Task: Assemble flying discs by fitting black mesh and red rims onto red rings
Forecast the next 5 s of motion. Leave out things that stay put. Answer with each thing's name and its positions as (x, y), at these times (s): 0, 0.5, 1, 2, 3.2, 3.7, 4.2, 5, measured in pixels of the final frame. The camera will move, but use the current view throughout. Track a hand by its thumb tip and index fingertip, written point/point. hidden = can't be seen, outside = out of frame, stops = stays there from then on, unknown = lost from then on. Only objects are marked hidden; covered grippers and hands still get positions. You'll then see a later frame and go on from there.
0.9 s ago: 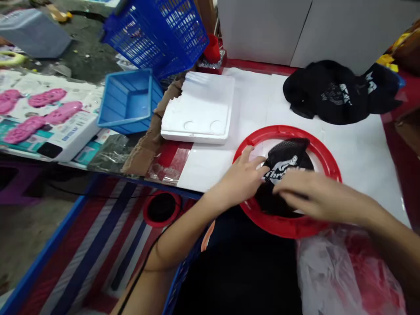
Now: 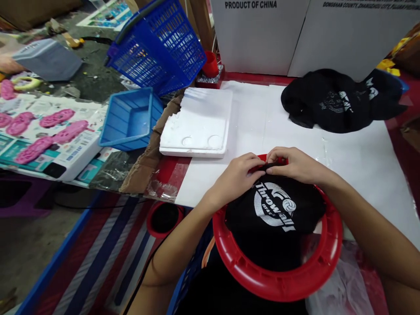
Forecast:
red plastic ring with pegs: (278, 227) (275, 228) (275, 226) (284, 222) (280, 243) (280, 238) (280, 238) (288, 225)
black Throw Ball mesh: (274, 208) (273, 207) (274, 208) (283, 219) (282, 235) (282, 228) (280, 228) (287, 215)
right hand: (267, 169)/(269, 169) (269, 161)/(271, 168) (268, 159)/(269, 165) (306, 196)/(307, 191) (281, 181)/(282, 183) (277, 172)/(281, 176) (277, 169)/(281, 174) (306, 167)/(307, 169)

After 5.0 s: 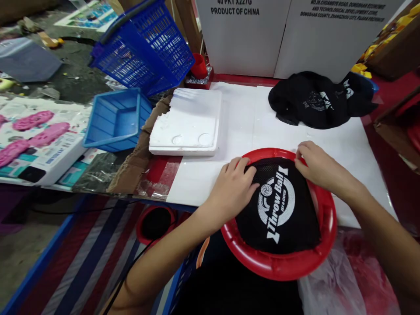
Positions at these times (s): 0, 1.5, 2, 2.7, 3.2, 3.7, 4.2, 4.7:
red plastic ring with pegs: (278, 214) (278, 223) (278, 224) (278, 225) (280, 225) (276, 225) (271, 231) (271, 240)
black Throw Ball mesh: (276, 205) (276, 214) (277, 214) (277, 215) (278, 216) (277, 215) (271, 226) (272, 230)
left hand: (257, 180)/(257, 169) (260, 164)/(261, 161) (258, 164)/(261, 165) (270, 164)/(274, 163) (266, 165)/(273, 167) (266, 177)/(279, 169) (271, 180)/(271, 179) (269, 178)/(268, 180)
right hand: (292, 159)/(293, 161) (290, 165)/(292, 168) (291, 165)/(294, 168) (282, 165)/(282, 169) (281, 162)/(280, 169) (305, 195)/(301, 190) (286, 196)/(285, 192) (284, 192)/(286, 190)

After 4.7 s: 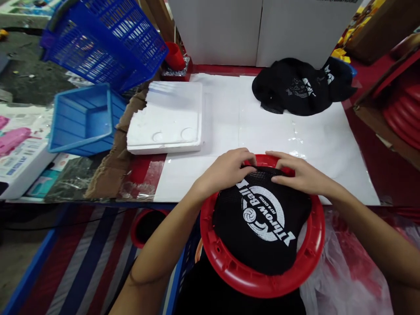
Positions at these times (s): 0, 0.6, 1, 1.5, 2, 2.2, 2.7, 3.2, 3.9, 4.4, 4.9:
red plastic ring with pegs: (262, 226) (266, 220) (266, 219) (268, 222) (269, 226) (269, 226) (268, 230) (278, 206) (274, 217) (273, 215) (271, 218)
black Throw Ball mesh: (262, 217) (266, 212) (266, 211) (267, 214) (268, 219) (269, 220) (267, 222) (275, 199) (272, 209) stops
left hand: (256, 167)/(256, 169) (254, 160)/(259, 159) (253, 159)/(259, 162) (257, 163)/(259, 163) (254, 170)/(260, 170) (253, 171)/(262, 170) (253, 176)/(261, 173) (254, 172)/(250, 170) (251, 163)/(253, 167) (248, 158)/(254, 157) (260, 159)/(261, 164)
right hand: (271, 180)/(274, 178) (277, 160)/(280, 166) (276, 160)/(279, 166) (275, 159)/(272, 162) (271, 165)/(274, 172) (271, 162)/(270, 170) (270, 164)/(271, 169) (280, 175)/(276, 156) (270, 160)/(270, 164) (273, 153)/(270, 159) (266, 156)/(267, 160)

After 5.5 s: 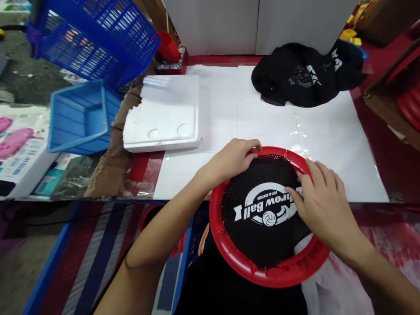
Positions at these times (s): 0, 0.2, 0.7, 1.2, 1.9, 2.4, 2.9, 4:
red plastic ring with pegs: (271, 216) (274, 222) (275, 207) (275, 222) (274, 219) (276, 220) (277, 216) (274, 216)
black Throw Ball mesh: (268, 208) (272, 212) (274, 202) (274, 215) (274, 214) (274, 214) (275, 210) (272, 209)
left hand: (254, 154)/(261, 156) (246, 166)/(254, 168) (265, 160)/(269, 160) (263, 174)/(259, 174) (263, 172)/(259, 172) (261, 161)/(263, 163) (259, 158)/(261, 161) (269, 155)/(270, 160)
right hand: (290, 184)/(293, 176) (293, 186)/(294, 181) (300, 173)/(298, 171) (304, 172)/(300, 174) (302, 162)/(299, 168) (288, 170)/(288, 169) (290, 156)/(287, 163) (287, 156)/(285, 161)

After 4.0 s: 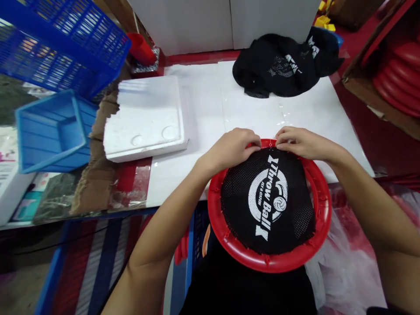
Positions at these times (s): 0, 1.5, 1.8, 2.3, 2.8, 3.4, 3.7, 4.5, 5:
red plastic ring with pegs: (270, 206) (276, 193) (267, 197) (267, 199) (265, 197) (265, 197) (266, 209) (272, 224) (270, 226)
black Throw Ball mesh: (268, 199) (276, 186) (268, 191) (268, 190) (267, 190) (265, 190) (266, 201) (272, 219) (270, 216)
left hand: (258, 147)/(260, 152) (237, 169)/(238, 176) (264, 161)/(264, 150) (253, 143)/(256, 148) (248, 140)/(256, 142) (254, 146)/(257, 145) (258, 155)/(259, 154) (262, 178)/(264, 174) (264, 162)/(265, 152)
right hand: (275, 146)/(275, 151) (286, 161)/(287, 157) (278, 160)/(277, 158) (291, 147)/(288, 149) (285, 143)/(286, 150) (272, 161)/(265, 151) (275, 153)/(279, 155) (278, 179)/(268, 177) (282, 166)/(280, 167)

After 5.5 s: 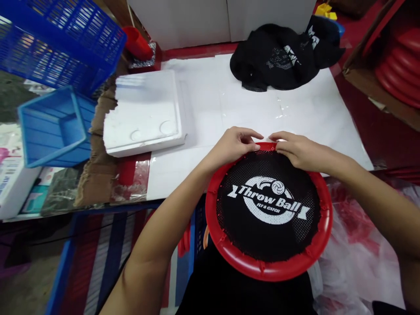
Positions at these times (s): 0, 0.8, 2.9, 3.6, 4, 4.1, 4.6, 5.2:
red plastic ring with pegs: (268, 211) (270, 209) (248, 175) (260, 194) (256, 200) (256, 194) (253, 179) (256, 168)
black Throw Ball mesh: (268, 203) (270, 200) (247, 165) (256, 170) (259, 181) (260, 175) (255, 169) (257, 161)
red ribbed rim: hidden hidden (339, 58) (262, 187) (262, 189) (261, 187) (256, 176) (257, 166)
left hand: (263, 148)/(264, 141) (260, 147)/(263, 146) (239, 215)/(246, 196) (307, 269)/(293, 214) (314, 285)/(297, 235) (308, 280)/(296, 239) (255, 242)/(263, 219) (249, 205)/(256, 213)
right hand: (278, 150)/(272, 157) (269, 148)/(270, 153) (311, 189)/(300, 176) (355, 254)/(339, 235) (336, 268)/(320, 266) (329, 262)/(311, 256) (280, 231)/(260, 220) (272, 220)/(255, 208)

